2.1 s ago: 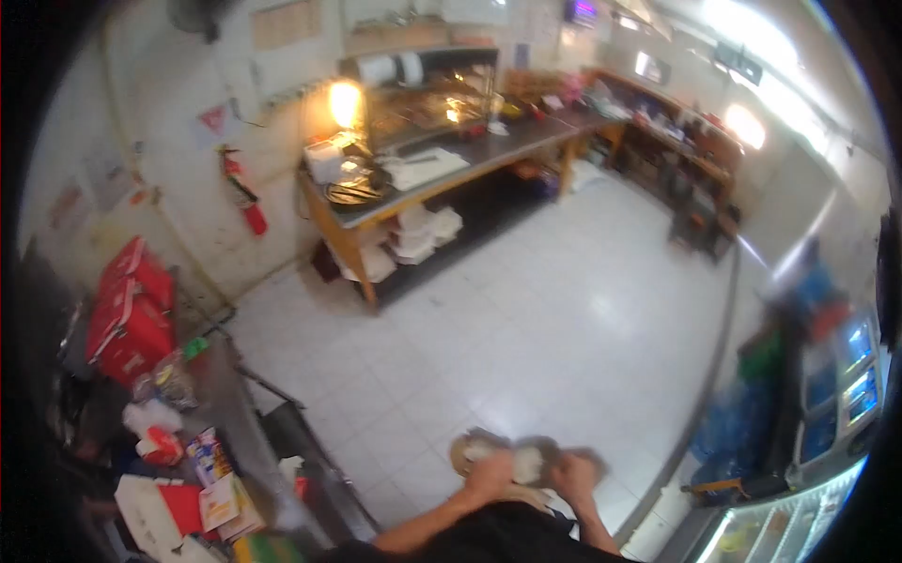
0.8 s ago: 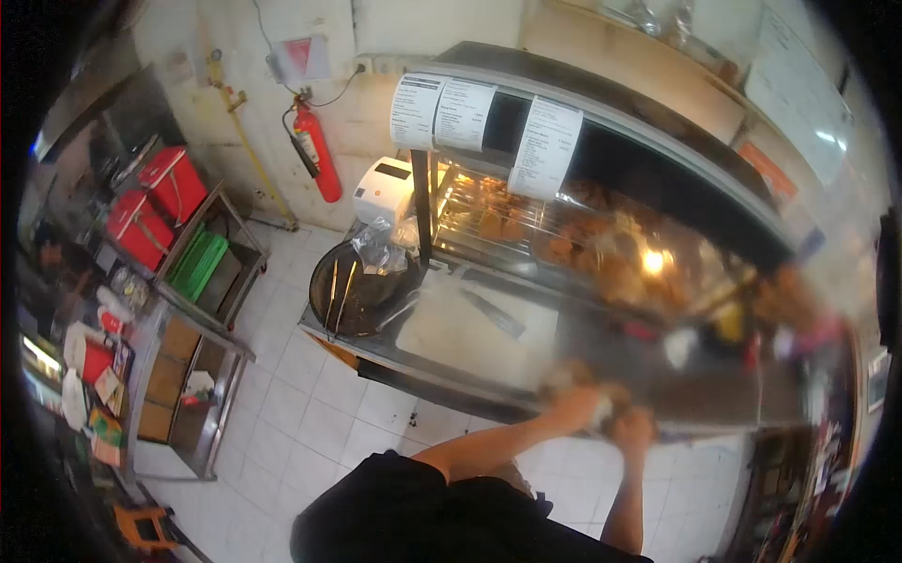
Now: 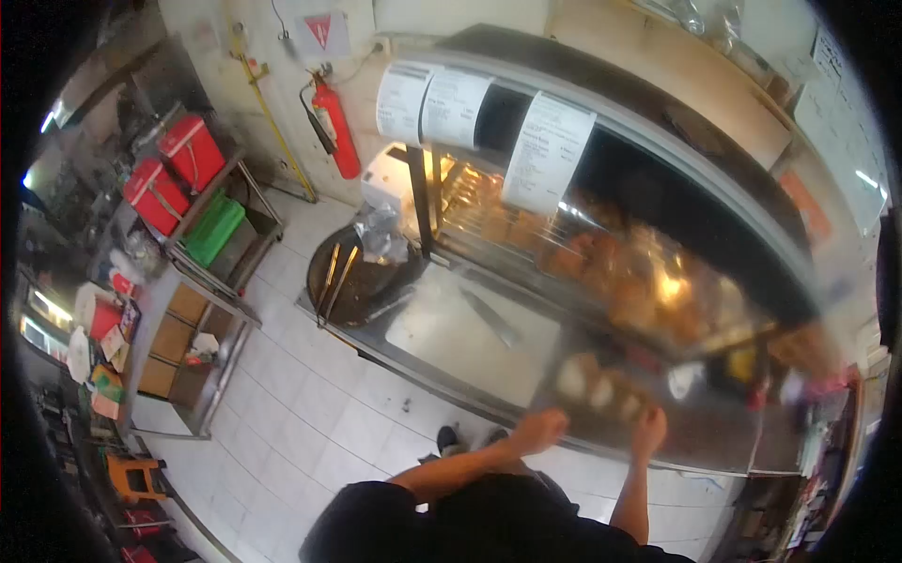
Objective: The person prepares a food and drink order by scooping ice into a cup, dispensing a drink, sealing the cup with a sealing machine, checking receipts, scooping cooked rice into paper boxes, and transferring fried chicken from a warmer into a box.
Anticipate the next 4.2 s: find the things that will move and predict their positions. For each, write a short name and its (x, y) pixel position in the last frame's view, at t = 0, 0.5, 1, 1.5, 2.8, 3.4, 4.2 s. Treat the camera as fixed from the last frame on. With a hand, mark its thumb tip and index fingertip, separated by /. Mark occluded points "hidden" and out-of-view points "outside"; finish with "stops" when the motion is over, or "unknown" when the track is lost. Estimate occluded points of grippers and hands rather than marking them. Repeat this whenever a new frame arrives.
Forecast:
brown paper box of rice: (633, 405) (629, 402) (629, 402) (629, 402) (629, 402) (629, 402) (664, 412)
white digital kitchen scale: (685, 380) (687, 378) (680, 384) (684, 375) (646, 424) (659, 424) (645, 432)
left hand: (560, 430)/(560, 426) (439, 482)/(433, 482) (476, 522)/(470, 520) (467, 506)/(465, 504) (658, 418)/(660, 413) (568, 456)/(561, 451) (508, 448)/(499, 447)
right hand: (648, 414)/(652, 411) (683, 381)/(693, 376) (676, 364)/(682, 353) (685, 374)/(696, 366) (643, 461)/(649, 448) (668, 439)/(673, 433) (673, 422)/(674, 420)

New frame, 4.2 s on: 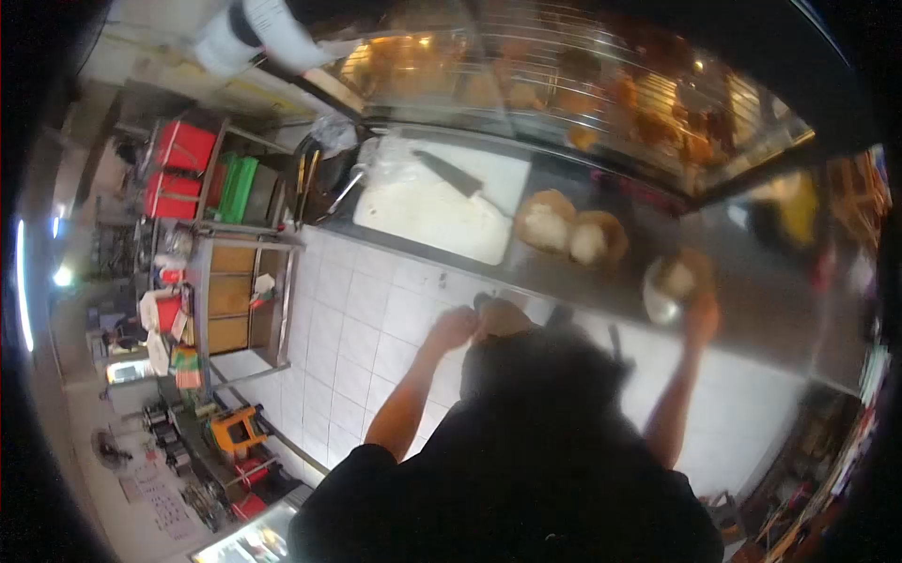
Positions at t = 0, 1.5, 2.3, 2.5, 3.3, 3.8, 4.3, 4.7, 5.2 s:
sliding glass warmer door: (423, 73) (423, 73) (423, 73) (423, 73) (472, 86) (485, 87) (557, 84) (609, 102) (609, 102)
left hand: (473, 318)/(467, 318) (557, 366)/(560, 357) (516, 334)/(520, 329) (460, 320)/(464, 314) (355, 73)/(351, 74) (422, 118)/(406, 93) (473, 121)/(468, 82) (422, 229)/(426, 196) (342, 300)/(334, 286)
right hand: (698, 291)/(703, 289) (617, 345)/(604, 305) (647, 343)/(664, 330) (653, 339)/(664, 323) (574, 431)/(598, 425) (551, 298)/(570, 268) (327, 130)/(326, 104) (403, 24)/(420, 24) (420, 14)/(446, 18)

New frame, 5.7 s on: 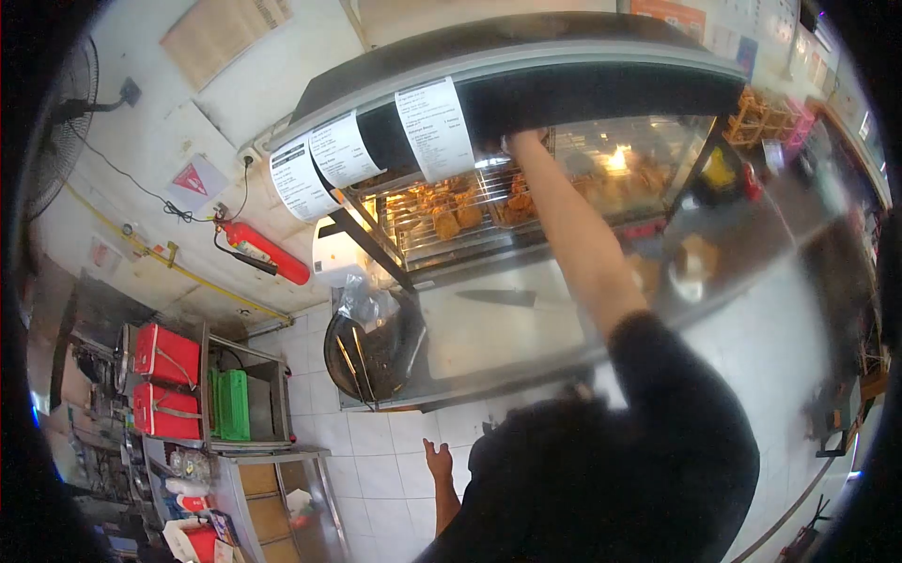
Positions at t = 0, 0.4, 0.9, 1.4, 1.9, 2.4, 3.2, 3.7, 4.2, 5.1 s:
handful of fried chicken pieces: hidden hidden hidden (520, 153) (502, 156) (504, 162) (708, 237) (705, 250) (702, 243) (705, 255)
left hand: (444, 446)/(422, 438) (442, 451)/(419, 445) (439, 453)/(417, 447) (445, 454)/(424, 449) (459, 423)/(437, 411) (476, 418)/(458, 403) (535, 459)/(515, 449) (539, 469)/(522, 454) (549, 467)/(530, 461) (546, 467)/(532, 464)
right hand: (501, 106)/(502, 100) (498, 157)/(503, 158) (494, 130)/(499, 119) (505, 140)/(509, 142) (484, 154)/(490, 151) (501, 183)/(519, 166) (704, 246)/(701, 234) (702, 260)/(700, 256) (705, 254)/(697, 247) (705, 262)/(701, 259)

